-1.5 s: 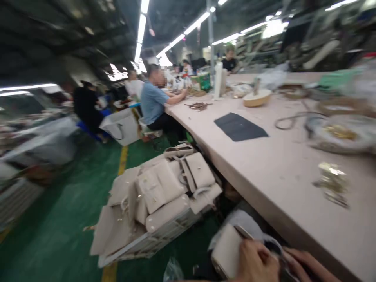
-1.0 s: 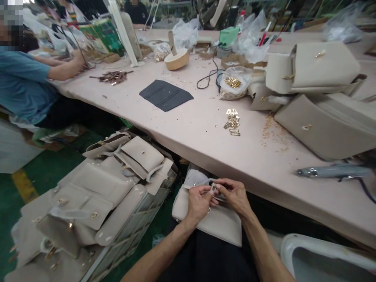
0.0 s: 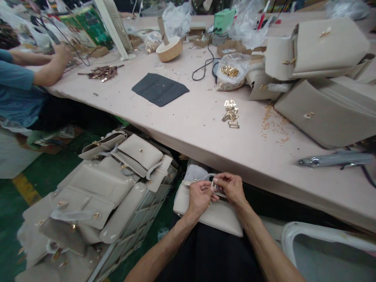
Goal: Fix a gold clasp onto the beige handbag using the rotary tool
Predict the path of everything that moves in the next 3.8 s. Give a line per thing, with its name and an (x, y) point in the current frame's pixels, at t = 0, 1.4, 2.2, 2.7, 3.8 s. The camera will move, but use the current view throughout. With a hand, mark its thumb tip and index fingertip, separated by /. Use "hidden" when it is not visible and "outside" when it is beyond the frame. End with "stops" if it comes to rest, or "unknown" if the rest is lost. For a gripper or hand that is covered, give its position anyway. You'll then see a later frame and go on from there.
gold clasp plate: (234, 126) (234, 124) (231, 130) (218, 169) (210, 182)
left hand: (218, 186)/(215, 186) (213, 187)/(209, 187) stops
right hand: (213, 179)/(214, 180) (235, 127)/(234, 123) (234, 135)/(231, 134) (217, 169)/(216, 166) (211, 180)/(209, 179)

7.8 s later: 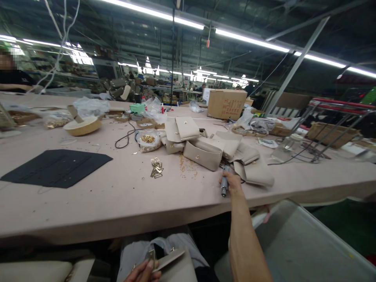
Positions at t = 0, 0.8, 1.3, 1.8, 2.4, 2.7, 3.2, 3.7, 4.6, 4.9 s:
beige handbag: hidden hidden (166, 280) (167, 281) (167, 280) (167, 280) (167, 278) (167, 279) outside outside
grey corded rotary tool: (226, 179) (210, 179) (218, 171) (221, 177) (222, 174) (220, 175) (219, 175) (219, 175) (189, 216) (181, 226)
right hand: (222, 173)/(225, 174) (219, 174)/(218, 171) (221, 168)/(222, 169) (224, 171)/(226, 174) (225, 168)/(226, 172) (223, 171)/(225, 174) (220, 170)/(222, 173) (221, 170)/(223, 173) (196, 204)/(200, 206) (186, 214)/(191, 217)

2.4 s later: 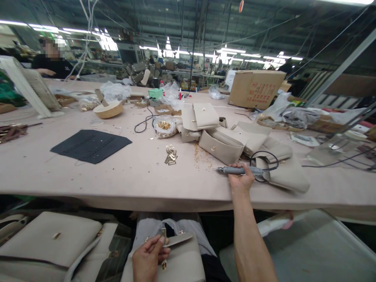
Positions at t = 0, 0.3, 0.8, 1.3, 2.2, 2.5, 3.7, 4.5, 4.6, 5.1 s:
beige handbag: (173, 261) (173, 260) (173, 259) (173, 260) (164, 278) (162, 281) outside stops
gold clasp plate: (163, 233) (163, 233) (163, 231) (163, 232) (165, 239) (165, 239) (166, 243) stops
grey corded rotary tool: (240, 171) (239, 172) (237, 172) (237, 171) (208, 208) (198, 215) (199, 215) (194, 224) (195, 225) (201, 218)
left hand: (165, 237)/(163, 236) (165, 236)/(163, 236) (165, 234)/(163, 235) (164, 235)/(162, 235) (167, 238)/(166, 240) (166, 241)/(166, 242) (168, 245)/(169, 244) (170, 241)/(171, 243) stops
right hand: (244, 165)/(244, 168) (241, 167)/(242, 170) (238, 166)/(240, 170) (239, 166)/(241, 169) (208, 199)/(212, 201) (196, 207)/(201, 210) (196, 205)/(201, 209) (184, 220)/(191, 222) (186, 221)/(191, 223) (194, 212)/(199, 216)

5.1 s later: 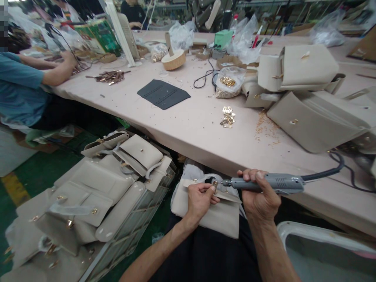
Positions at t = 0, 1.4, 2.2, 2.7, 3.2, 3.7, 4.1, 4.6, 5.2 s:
grey corded rotary tool: (264, 183) (264, 184) (264, 184) (263, 183) (262, 183) (260, 183) (259, 182) (257, 182) (255, 181)

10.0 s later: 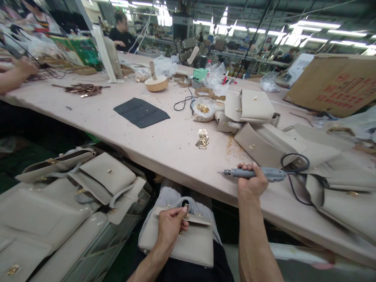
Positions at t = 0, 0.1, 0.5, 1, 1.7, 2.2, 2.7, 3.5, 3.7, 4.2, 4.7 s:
grey corded rotary tool: (254, 174) (255, 174) (255, 174) (256, 174) (255, 175) (255, 175) (255, 175) (256, 175) (256, 175) (257, 176) (252, 187)

